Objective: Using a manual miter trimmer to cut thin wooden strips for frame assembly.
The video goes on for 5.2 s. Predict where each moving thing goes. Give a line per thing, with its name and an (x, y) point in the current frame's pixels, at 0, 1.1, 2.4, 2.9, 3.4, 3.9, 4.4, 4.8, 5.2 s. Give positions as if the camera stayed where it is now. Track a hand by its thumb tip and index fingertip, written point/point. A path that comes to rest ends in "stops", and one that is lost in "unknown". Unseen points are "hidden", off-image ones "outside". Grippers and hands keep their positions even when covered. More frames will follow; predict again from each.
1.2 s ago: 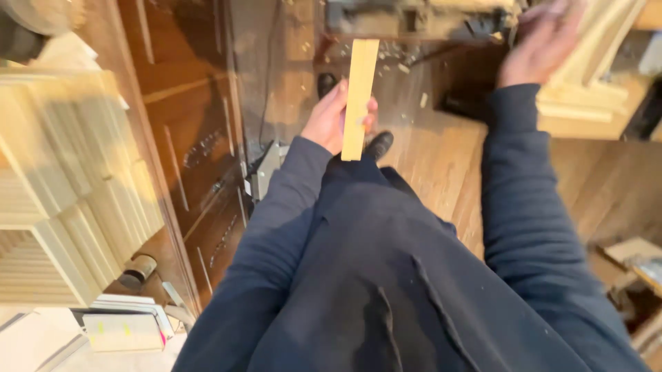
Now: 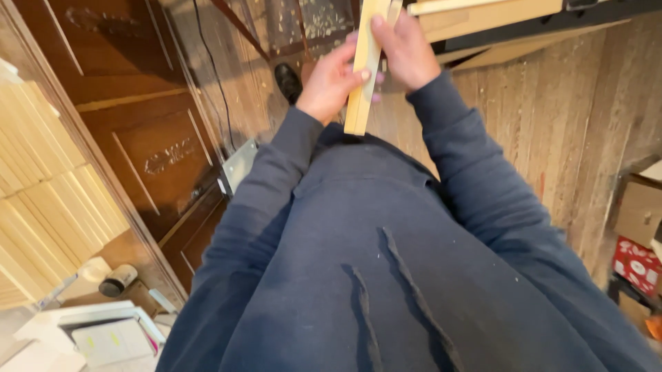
thin pale wooden strip: (365, 64) (358, 46) (394, 2) outside outside outside outside outside outside
small wooden block: (393, 13) outside (420, 60) (505, 2) outside outside outside outside outside
left hand: (368, 72)/(375, 44) (362, 50)/(368, 21) (392, 20)/(399, 3) (414, 2)/outside outside outside (431, 2)/outside outside outside
right hand: (379, 17)/(363, 24) outside (402, 56)/(401, 55) outside/(499, 2) outside outside outside outside outside

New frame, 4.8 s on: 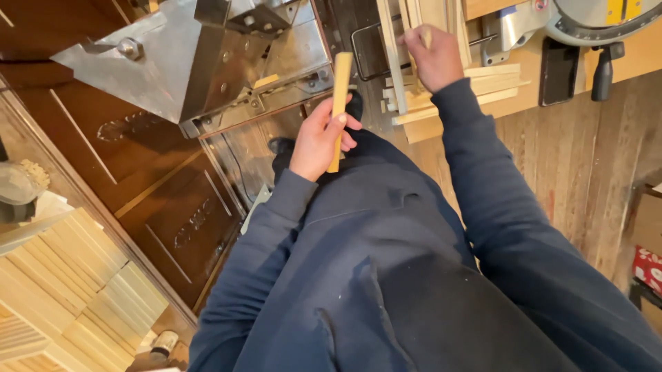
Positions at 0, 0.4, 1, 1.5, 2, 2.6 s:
thin pale wooden strip: (338, 112) (377, 91) (355, 101) (336, 104) (333, 83) (394, 42)
small wooden block: (426, 37) (424, 64) (387, 90) (380, 117) (374, 139) (402, 93)
left hand: (342, 114)/(348, 94) (345, 114)/(354, 98) (341, 125)/(349, 112) (329, 122)/(335, 117) (342, 94)/(347, 87) (337, 142)/(335, 124)
right hand: (407, 35)/(410, 35) (403, 59)/(384, 60) (375, 80)/(354, 80) (580, 33)/(568, 45) (358, 142)/(350, 145) (395, 88)/(393, 90)

